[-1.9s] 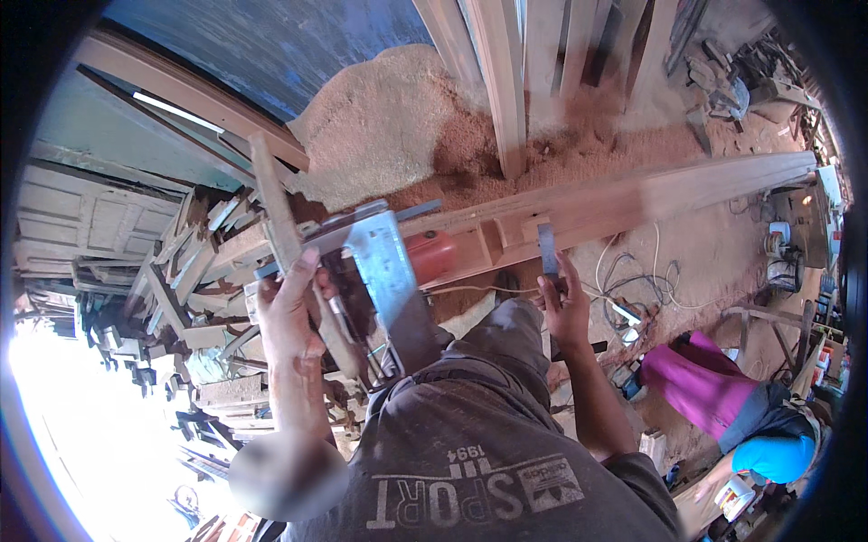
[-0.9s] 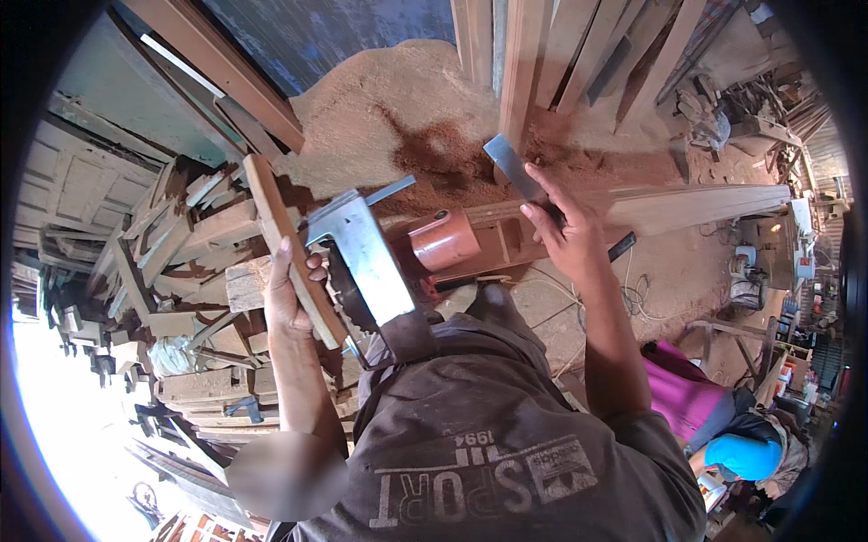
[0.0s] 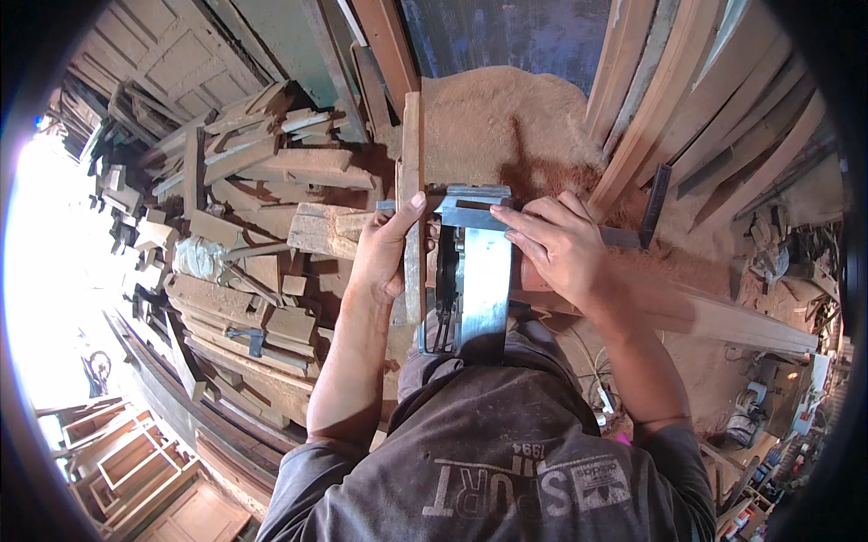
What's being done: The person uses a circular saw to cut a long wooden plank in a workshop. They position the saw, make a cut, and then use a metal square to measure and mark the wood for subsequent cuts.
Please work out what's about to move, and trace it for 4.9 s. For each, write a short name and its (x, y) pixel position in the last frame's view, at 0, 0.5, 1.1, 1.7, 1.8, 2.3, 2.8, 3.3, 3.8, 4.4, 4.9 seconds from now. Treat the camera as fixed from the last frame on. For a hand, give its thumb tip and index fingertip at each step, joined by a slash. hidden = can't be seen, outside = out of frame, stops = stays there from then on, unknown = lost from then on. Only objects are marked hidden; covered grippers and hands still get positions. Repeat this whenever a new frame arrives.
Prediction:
metal try square with black handle: (553, 228) (537, 253) (536, 262) (534, 263) stops
left hand: (419, 197)/(424, 207) (429, 204)/(437, 204) (434, 201)/(445, 203) (437, 200)/(449, 202) (438, 201)/(450, 202) (438, 202)/(447, 202) (434, 201)/(445, 205) (437, 204)/(447, 208) (444, 208)/(447, 210) (440, 207)/(444, 208) (435, 203)/(444, 209)
right hand: (516, 239)/(501, 209) (503, 265)/(491, 239) (499, 270)/(489, 246) stops

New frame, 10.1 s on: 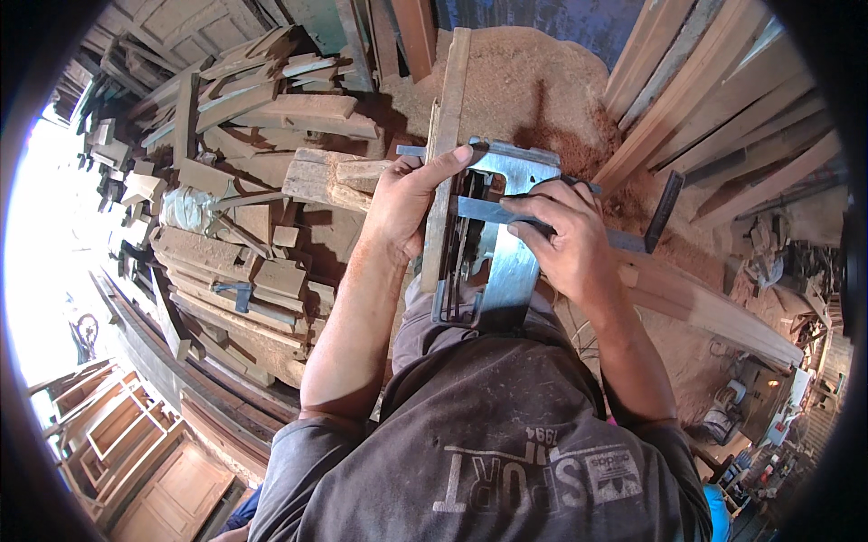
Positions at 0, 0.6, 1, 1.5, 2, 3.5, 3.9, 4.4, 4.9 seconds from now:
circular saw with wooden guide fence: (509, 241) (509, 240) (507, 241) (509, 241) (506, 236) (506, 231) (498, 225) (487, 229) (496, 232)
metal try square with black handle: (557, 224) (559, 225) (559, 224) (559, 225) (629, 232) (680, 308) stops
left hand: (460, 149)/(470, 158) (466, 149)/(472, 158) (464, 152)/(468, 157) (464, 152)/(472, 157) (439, 155)/(446, 155) (458, 159)/(462, 160) (452, 154)/(451, 160) (447, 153)/(440, 164) (457, 151)/(453, 166)
right hand: (519, 231)/(516, 206) (518, 230)/(514, 204) (517, 231)/(513, 205) (519, 230)/(515, 205) (586, 233)/(589, 206) (533, 179)/(516, 168) (530, 191)/(524, 172) (514, 174)/(503, 164) (532, 205)/(525, 190)

